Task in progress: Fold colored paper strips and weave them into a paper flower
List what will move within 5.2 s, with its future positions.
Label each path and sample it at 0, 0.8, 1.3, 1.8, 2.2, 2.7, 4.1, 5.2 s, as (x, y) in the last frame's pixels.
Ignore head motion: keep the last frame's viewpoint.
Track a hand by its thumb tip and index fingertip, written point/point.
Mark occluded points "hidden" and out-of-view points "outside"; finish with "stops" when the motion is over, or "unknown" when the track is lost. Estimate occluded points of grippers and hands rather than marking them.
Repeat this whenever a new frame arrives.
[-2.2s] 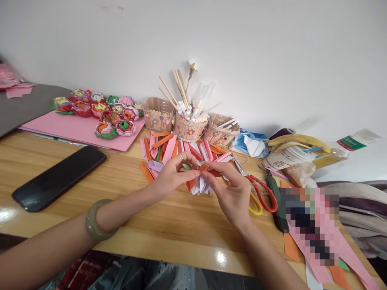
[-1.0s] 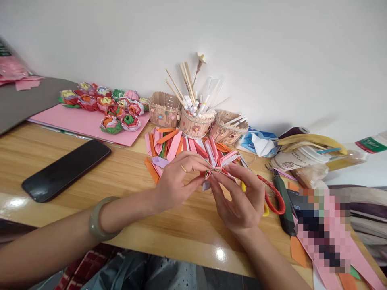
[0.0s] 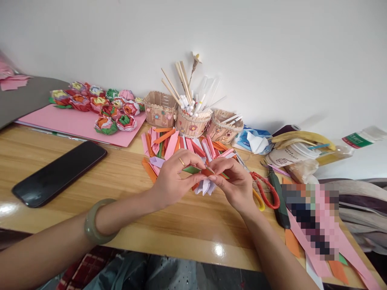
orange and lilac paper flower with green leaves: (203, 180) (202, 185) (200, 179) (202, 179) (202, 178) (199, 166) (201, 167) (195, 174)
left hand: (209, 175)/(204, 171) (206, 175)/(203, 168) (201, 166)/(201, 166) (200, 170)/(201, 169) (201, 164)/(205, 164) (195, 158)/(197, 161) (198, 152)/(199, 154) (202, 158)/(201, 156)
right hand: (209, 176)/(215, 177) (207, 170)/(210, 170) (207, 172)/(206, 170) (208, 171)/(207, 172) (210, 172)/(207, 172) (204, 167)/(206, 175) (214, 167)/(208, 161) (211, 175)/(204, 169)

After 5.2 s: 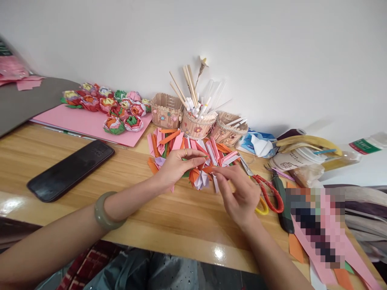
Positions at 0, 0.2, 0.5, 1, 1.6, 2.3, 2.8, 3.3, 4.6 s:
orange and lilac paper flower with green leaves: (200, 175) (202, 177) (203, 181) (205, 175) (208, 183) (205, 182) (207, 180) (207, 181) (206, 165)
left hand: (208, 160)/(206, 158) (208, 162)/(208, 161) (209, 166)/(208, 164) (207, 169)/(207, 165) (211, 173)/(209, 170) (208, 171)/(205, 169) (206, 174)/(208, 179) (208, 167)/(210, 165) (197, 155)/(197, 157)
right hand: (217, 176)/(209, 170) (213, 169)/(212, 161) (211, 171)/(209, 168) (213, 170)/(214, 170) (212, 174)/(215, 174) (211, 172)/(211, 172) (215, 177)/(214, 177) (218, 173)/(214, 175) (209, 174)/(213, 182)

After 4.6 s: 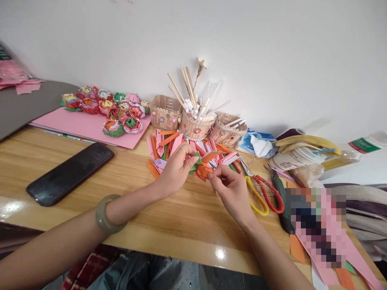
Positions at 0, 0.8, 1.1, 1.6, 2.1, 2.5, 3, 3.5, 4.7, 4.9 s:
orange and lilac paper flower with green leaves: (204, 167) (209, 175) (207, 176) (206, 174) (199, 181) (198, 182) (200, 183) (200, 182) (202, 168) (201, 167)
left hand: (196, 156)/(195, 158) (205, 161)/(203, 163) (209, 171)/(207, 164) (207, 170)/(207, 166) (209, 171)/(204, 172) (206, 170)/(205, 169) (204, 172)/(202, 171) (202, 171)/(204, 173) (205, 165)/(206, 165) (204, 160)/(202, 159)
right hand: (208, 175)/(211, 183) (218, 167)/(215, 161) (215, 172)/(212, 165) (214, 173)/(212, 168) (210, 174)/(214, 177) (209, 174)/(211, 175) (208, 176)/(210, 174) (208, 174)/(206, 177) (208, 170)/(207, 177) (208, 171)/(209, 179)

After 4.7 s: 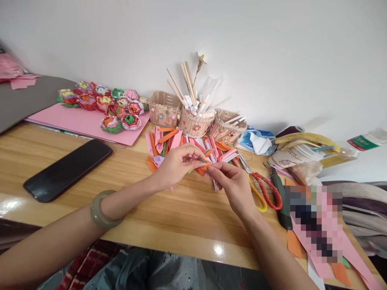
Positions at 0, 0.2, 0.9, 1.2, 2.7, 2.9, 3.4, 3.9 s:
left hand: (205, 162)/(206, 162) (204, 157)/(202, 156) (201, 151)/(197, 152) (196, 149)/(195, 150) (206, 167)/(210, 164) (206, 167)/(210, 164) (205, 166)/(205, 164) (205, 167)/(206, 167)
right hand: (208, 167)/(207, 174) (208, 168)/(209, 176) (207, 171)/(211, 177) (225, 160)/(221, 163) (212, 170)/(207, 160) (214, 173)/(208, 162) (214, 173)/(209, 165) (213, 170)/(212, 166)

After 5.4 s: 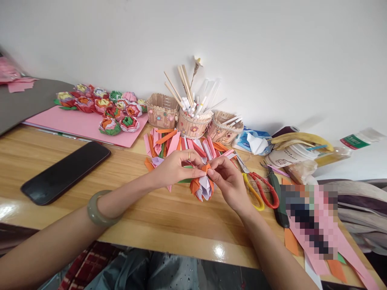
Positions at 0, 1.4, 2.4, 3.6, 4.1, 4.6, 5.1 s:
orange and lilac paper flower with green leaves: (202, 182) (201, 173) (199, 165) (201, 169) (201, 177) (203, 178) (210, 169)
left hand: (205, 173)/(203, 173) (203, 163)/(204, 163) (194, 156)/(191, 159) (197, 157)/(198, 157) (200, 165)/(199, 166) (200, 169)/(197, 171) (209, 175)/(212, 164)
right hand: (208, 170)/(211, 172) (212, 171)/(209, 173) (196, 173)/(201, 180) (192, 186)/(203, 152) (184, 188)/(199, 164) (196, 176)/(201, 174) (209, 167)/(209, 163)

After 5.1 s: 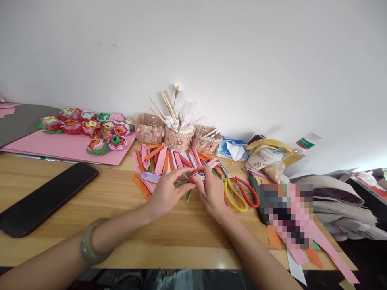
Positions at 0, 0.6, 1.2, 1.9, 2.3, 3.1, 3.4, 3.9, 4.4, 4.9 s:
orange and lilac paper flower with green leaves: (195, 177) (190, 167) (189, 170) (192, 174) (185, 175) (190, 178) (192, 179) (190, 180) (186, 194) (185, 193)
left hand: (194, 183)/(195, 172) (186, 169)/(189, 159) (186, 173)/(192, 164) (186, 173)/(195, 167) (187, 166)/(187, 162) (186, 175)/(193, 173) (185, 177)/(196, 172) (186, 176)/(192, 176) (191, 183)/(190, 182) (187, 180)/(187, 178)
right hand: (193, 175)/(194, 171) (196, 173)/(192, 160) (193, 178)/(189, 161) (194, 180)/(192, 174) (190, 189)/(184, 181) (196, 177)/(190, 170) (196, 174)/(192, 169) (194, 177)/(194, 178) (192, 181)/(194, 183) (192, 181)/(191, 182)

